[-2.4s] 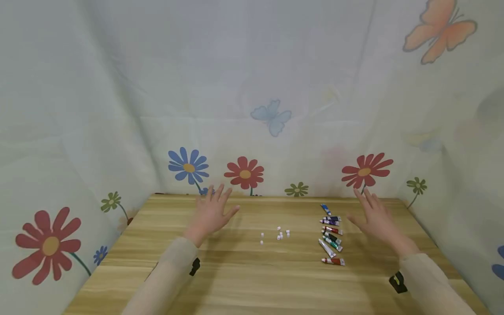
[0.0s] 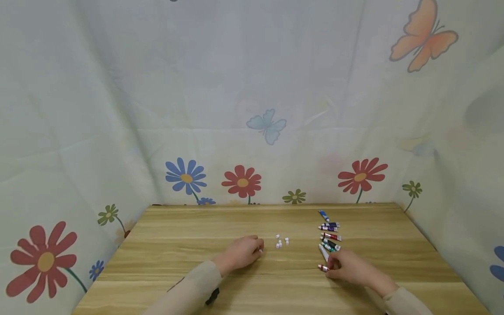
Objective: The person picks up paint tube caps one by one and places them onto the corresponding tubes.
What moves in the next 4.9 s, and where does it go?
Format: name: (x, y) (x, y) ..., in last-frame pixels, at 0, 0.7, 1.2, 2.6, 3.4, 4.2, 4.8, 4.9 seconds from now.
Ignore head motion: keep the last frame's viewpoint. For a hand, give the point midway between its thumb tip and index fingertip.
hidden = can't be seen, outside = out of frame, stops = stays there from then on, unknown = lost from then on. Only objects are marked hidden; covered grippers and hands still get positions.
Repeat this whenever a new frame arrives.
red-brown paint tube: (325, 269) (333, 248) (334, 220) (297, 231) (296, 236) (288, 241) stops
small white cap: (261, 250) (257, 244) (254, 213) (279, 223) (280, 237) (278, 239) stops
left hand: (258, 249) (254, 243) (252, 215) (274, 223) (276, 235) (274, 236) (275, 239) (275, 240)
right hand: (320, 270) (324, 250) (325, 222) (290, 233) (289, 238) (281, 242) stops

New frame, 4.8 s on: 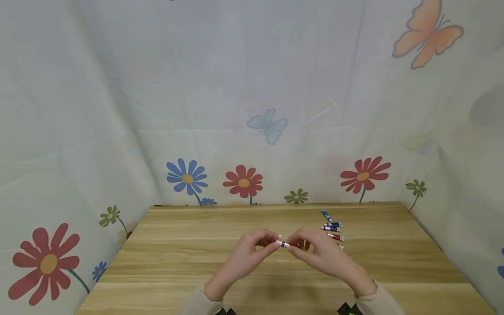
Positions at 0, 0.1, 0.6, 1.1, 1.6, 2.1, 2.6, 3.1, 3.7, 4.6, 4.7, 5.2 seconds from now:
red-brown paint tube: (288, 245) (288, 245) (287, 242) (286, 241) (286, 242) (285, 242) (283, 241) (279, 237) stops
small white cap: (279, 242) (279, 242) (277, 239) (277, 238) (277, 240) (276, 241) (274, 238) (266, 232) (271, 235) (267, 232) (266, 233) (270, 236)
left hand: (277, 240) (277, 241) (275, 237) (275, 236) (270, 236) (274, 240) (270, 240) (264, 234) stops
right hand: (281, 246) (281, 245) (279, 240) (279, 239) (277, 238) (277, 237) (277, 239) (280, 240) (285, 228) (279, 237) stops

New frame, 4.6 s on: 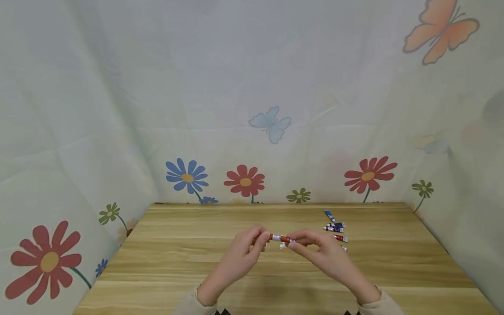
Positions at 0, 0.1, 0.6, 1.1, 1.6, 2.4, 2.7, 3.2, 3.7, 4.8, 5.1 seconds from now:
red-brown paint tube: (282, 239) (281, 239) (285, 240) (282, 235) (280, 236) (282, 237) (281, 238) (263, 223) (241, 211) (239, 205) (239, 206)
small white cap: (269, 235) (268, 236) (272, 239) (268, 233) (267, 234) (268, 233) (266, 235) (249, 221) (228, 211) (229, 204) (230, 204)
left hand: (266, 236) (266, 236) (268, 239) (264, 234) (264, 234) (269, 231) (269, 233) (251, 220) (231, 210) (231, 202) (231, 202)
right hand: (282, 241) (282, 242) (284, 239) (281, 233) (282, 238) (283, 238) (282, 238) (296, 227) (309, 231) (323, 251) (324, 253)

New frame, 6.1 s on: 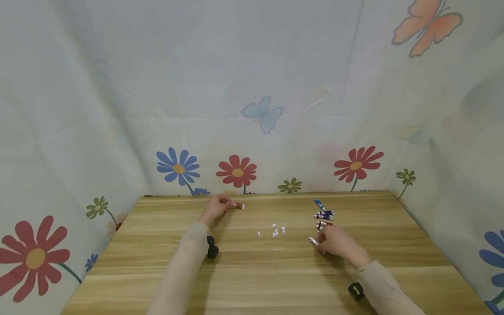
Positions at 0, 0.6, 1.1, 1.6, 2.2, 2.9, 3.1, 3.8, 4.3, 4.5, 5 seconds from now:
white paint tube: (315, 242) (314, 244) (314, 245) (314, 245) (315, 246) (315, 245) (315, 245) (317, 248) (322, 250) stops
left hand: (228, 202) (229, 205) (229, 205) (229, 205) (229, 207) (227, 206) (227, 206) (228, 207) (244, 218) (250, 224) (257, 231)

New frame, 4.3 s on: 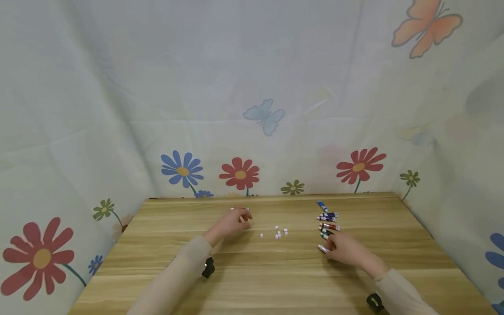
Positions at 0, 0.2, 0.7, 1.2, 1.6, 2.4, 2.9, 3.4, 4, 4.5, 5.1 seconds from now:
white paint tube: (324, 250) (325, 250) (325, 251) (325, 251) (324, 251) (322, 232) (316, 213) (304, 210) (292, 215) (287, 217) (286, 220)
small white cap: (261, 235) (261, 235) (261, 235) (262, 235) (262, 235) (265, 216) (262, 200) (264, 200) (270, 211) (273, 215) (272, 217)
left hand: (246, 220) (253, 225) (259, 233) (258, 234) (258, 234) (261, 216) (259, 200) (260, 200) (266, 211) (269, 215) (269, 217)
right hand: (320, 250) (321, 251) (321, 252) (321, 252) (320, 252) (316, 233) (310, 216) (298, 212) (285, 217) (282, 219) (279, 222)

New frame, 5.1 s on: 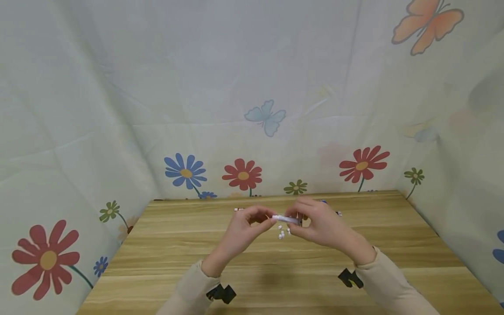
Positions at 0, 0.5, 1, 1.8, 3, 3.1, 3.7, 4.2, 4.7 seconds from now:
white paint tube: (288, 220) (287, 222) (285, 222) (284, 226) (285, 225) (285, 224) (286, 226) (286, 228) (278, 217)
left hand: (271, 217) (273, 221) (270, 219) (271, 225) (271, 223) (271, 223) (272, 224) (273, 228) (263, 218)

